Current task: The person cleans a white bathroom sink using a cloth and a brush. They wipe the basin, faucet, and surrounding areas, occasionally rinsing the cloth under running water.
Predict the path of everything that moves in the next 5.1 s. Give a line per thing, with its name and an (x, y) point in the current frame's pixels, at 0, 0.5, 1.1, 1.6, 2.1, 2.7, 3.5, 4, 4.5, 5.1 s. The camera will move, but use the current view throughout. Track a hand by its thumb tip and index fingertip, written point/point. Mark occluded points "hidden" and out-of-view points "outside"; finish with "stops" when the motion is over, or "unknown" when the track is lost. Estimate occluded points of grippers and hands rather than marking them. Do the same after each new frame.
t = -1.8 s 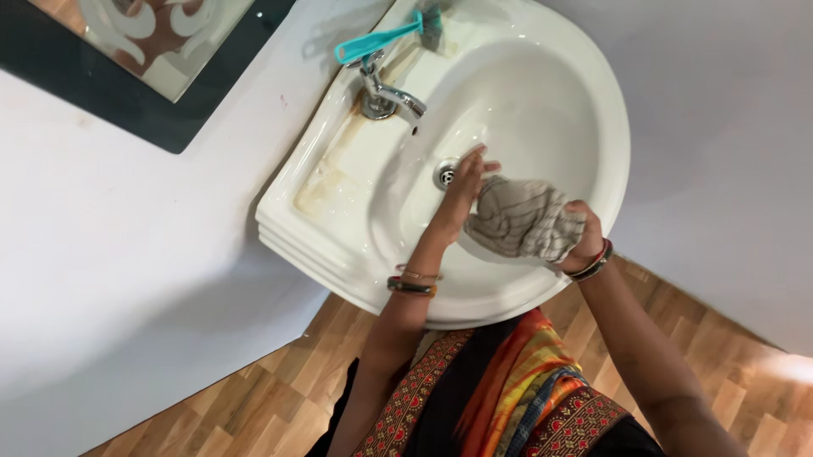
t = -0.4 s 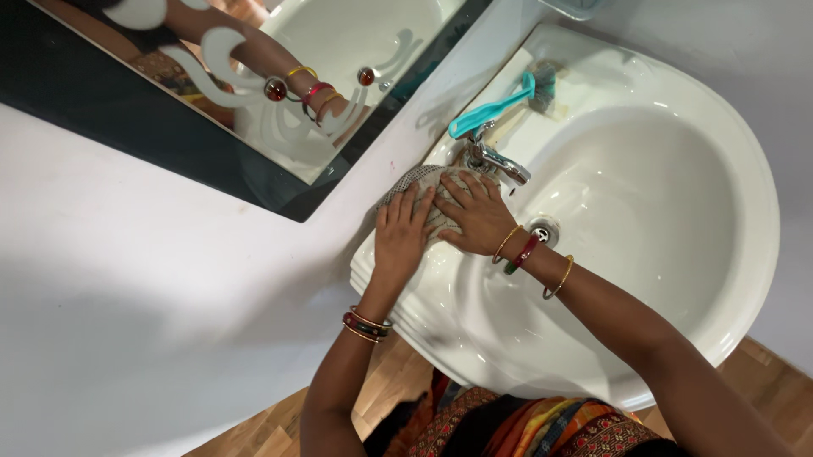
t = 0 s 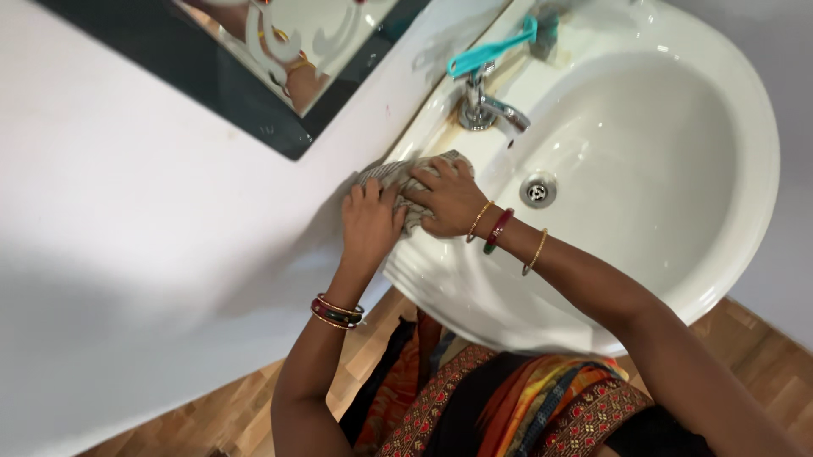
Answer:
grey striped cloth: (406, 184) (423, 266) (456, 314) (507, 332) (665, 312) (747, 167) (653, 69) (565, 149) (538, 190) (536, 251)
left hand: (404, 211)/(394, 184) (431, 280)/(419, 262) (466, 342)/(455, 311) (512, 367)/(502, 325) (638, 357)/(638, 299) (735, 211)/(715, 163) (652, 134)/(634, 96) (549, 181)/(556, 150) (528, 214)/(525, 196) (518, 249)/(519, 245)
right hand: (429, 220)/(407, 194) (445, 293)/(432, 259) (489, 363)/(479, 335) (537, 371)/(530, 341) (665, 344)/(687, 299) (764, 186)/(780, 134) (662, 88)/(648, 45) (570, 164)/(562, 126) (531, 215)/(540, 173) (510, 278)/(525, 252)

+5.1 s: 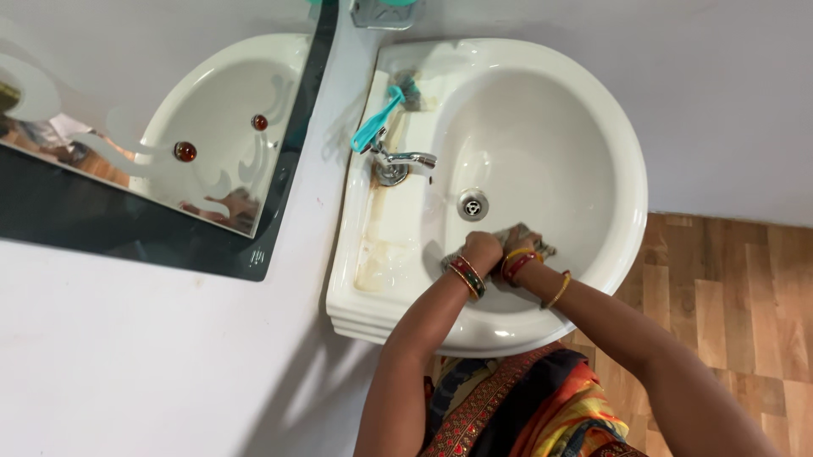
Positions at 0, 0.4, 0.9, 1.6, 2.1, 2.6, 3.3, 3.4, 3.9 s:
grey striped cloth: (504, 245) (487, 299) (565, 239) (493, 137) (480, 176) (492, 219) (508, 257) (531, 219) (512, 197)
left hand: (491, 251)/(489, 247) (485, 296)/(487, 293) (558, 270)/(563, 236) (482, 180)/(496, 142) (483, 196)/(479, 192) (484, 234)/(485, 225) (486, 237)/(491, 225) (492, 218)/(501, 203) (447, 155)/(450, 144)
right hand: (495, 275)/(496, 249) (507, 306)/(528, 309) (581, 248)/(579, 217) (505, 142)/(495, 113) (480, 188)/(474, 155) (484, 249)/(484, 207) (526, 246)/(521, 233) (541, 218)/(537, 198) (502, 171)/(519, 137)

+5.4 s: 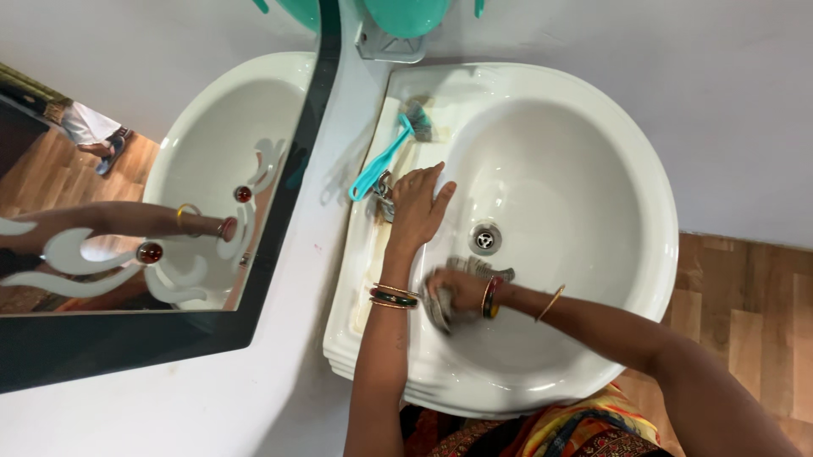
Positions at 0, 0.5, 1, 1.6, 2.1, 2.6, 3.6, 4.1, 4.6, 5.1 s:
grey striped cloth: (460, 287) (468, 231) (478, 239) (544, 290) (480, 289) (515, 347) (511, 246) (512, 237) (510, 243) (512, 251)
teal scrub brush: (391, 150) (391, 150) (391, 150) (391, 150) (391, 150) (391, 150) (391, 150) (391, 150) (391, 150) (370, 184)
left hand: (451, 187)/(440, 165) (456, 191)/(448, 170) (457, 191)/(448, 173) (461, 195)/(454, 178) (460, 193)/(451, 177) (458, 189)/(450, 176) (454, 184)/(449, 179) (459, 179)/(455, 173) (378, 174)/(368, 152) (332, 250)/(328, 218)
right hand: (451, 305)/(434, 296) (461, 235)/(462, 186) (464, 281)/(461, 226) (556, 315)/(541, 298) (482, 346)/(460, 296) (535, 372)/(509, 355) (518, 201)/(525, 163) (488, 286)/(475, 234) (497, 288)/(476, 242) (498, 288)/(477, 250)

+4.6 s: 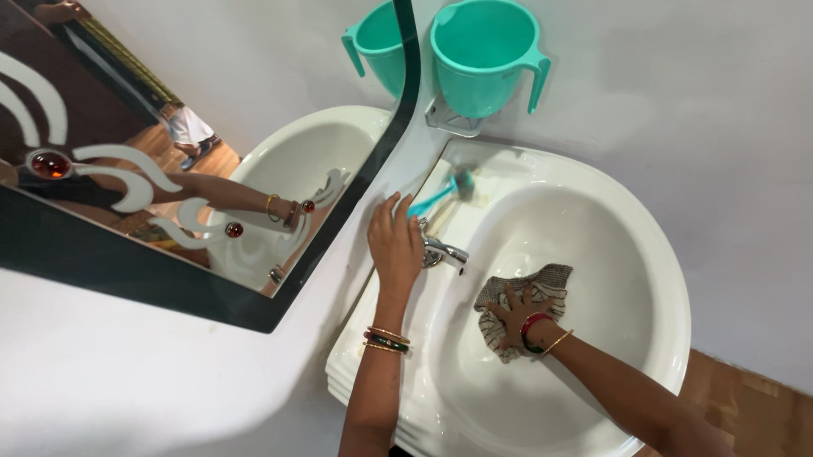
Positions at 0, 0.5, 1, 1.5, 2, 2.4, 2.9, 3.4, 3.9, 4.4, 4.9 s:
grey striped cloth: (521, 310) (522, 319) (522, 319) (522, 320) (520, 315) (518, 310) (495, 293) (461, 209) (457, 183) (529, 185) (588, 224)
teal scrub brush: (438, 197) (404, 228) (387, 264) (386, 268) (379, 264) stops
left hand: (413, 217)/(409, 197) (358, 275)/(362, 245) (362, 330)/(361, 311) (389, 320)/(381, 306) (479, 259)/(468, 237) (465, 261)/(471, 247) (470, 254)/(455, 224) (465, 250)/(442, 216) (460, 246)/(444, 216) (454, 253)/(447, 228) (457, 257)/(457, 237)
right hand: (501, 352)/(488, 304) (502, 353)/(488, 312) (502, 355)/(490, 313) (505, 356)/(490, 315) (511, 353)/(498, 304) (509, 347)/(500, 299) (510, 300)/(501, 281) (437, 239)/(433, 213) (433, 200)/(440, 175) (514, 194)/(517, 167) (584, 224)/(594, 194)

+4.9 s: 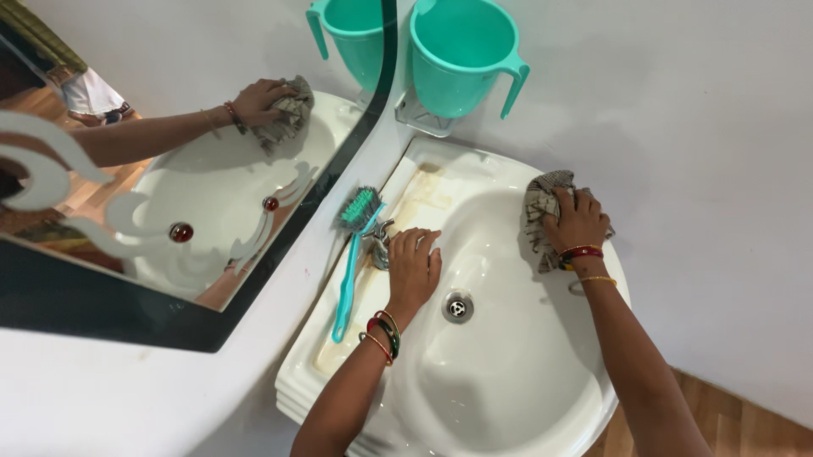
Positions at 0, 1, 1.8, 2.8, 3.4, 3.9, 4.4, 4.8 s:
grey striped cloth: (556, 218) (444, 174) (435, 219) (510, 180) (583, 232) (597, 340) (581, 268) (510, 228)
left hand: (436, 251)/(436, 232) (438, 250)/(435, 227) (439, 246)/(423, 213) (444, 248)/(446, 235) (435, 254)/(437, 243) (436, 256)/(440, 249) stops
right hand: (550, 219)/(558, 190) (414, 170)/(413, 136) (419, 250)/(419, 228) (486, 208)/(486, 183) (562, 240)/(581, 205) (582, 332)/(611, 306) (573, 266)/(572, 232) (492, 231)/(496, 206)

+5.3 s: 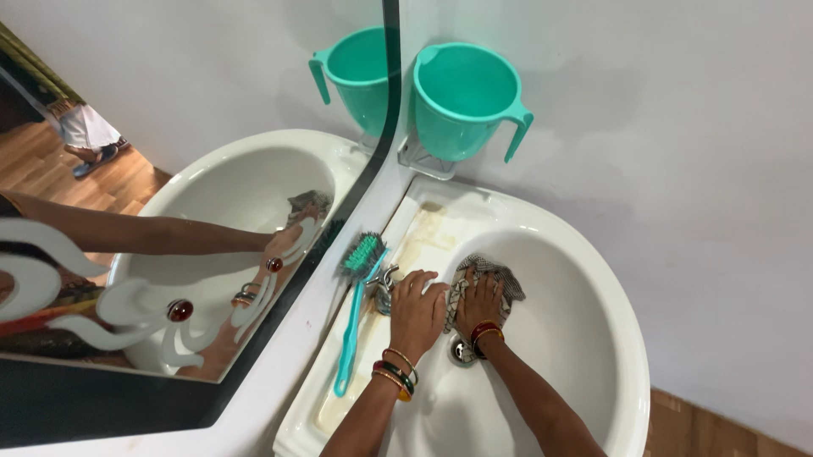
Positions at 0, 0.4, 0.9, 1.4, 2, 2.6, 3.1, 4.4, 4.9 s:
grey striped cloth: (484, 289) (471, 335) (455, 430) outside (557, 302) (521, 310) (539, 397) (488, 388) (472, 380)
left hand: (440, 296)/(444, 288) (445, 295)/(448, 288) (453, 295)/(456, 291) (470, 299)/(470, 294) (450, 303)/(452, 298) (448, 302)/(451, 297) (446, 304)/(446, 300) (437, 301)/(439, 298) (430, 307)/(432, 306)
right hand: (462, 299)/(473, 269) (450, 336)/(459, 315) (453, 446)/(437, 420) outside (550, 326)/(532, 298) (506, 327)/(499, 297) (531, 451)/(518, 381) (525, 358)/(524, 322) (450, 400)/(449, 358)

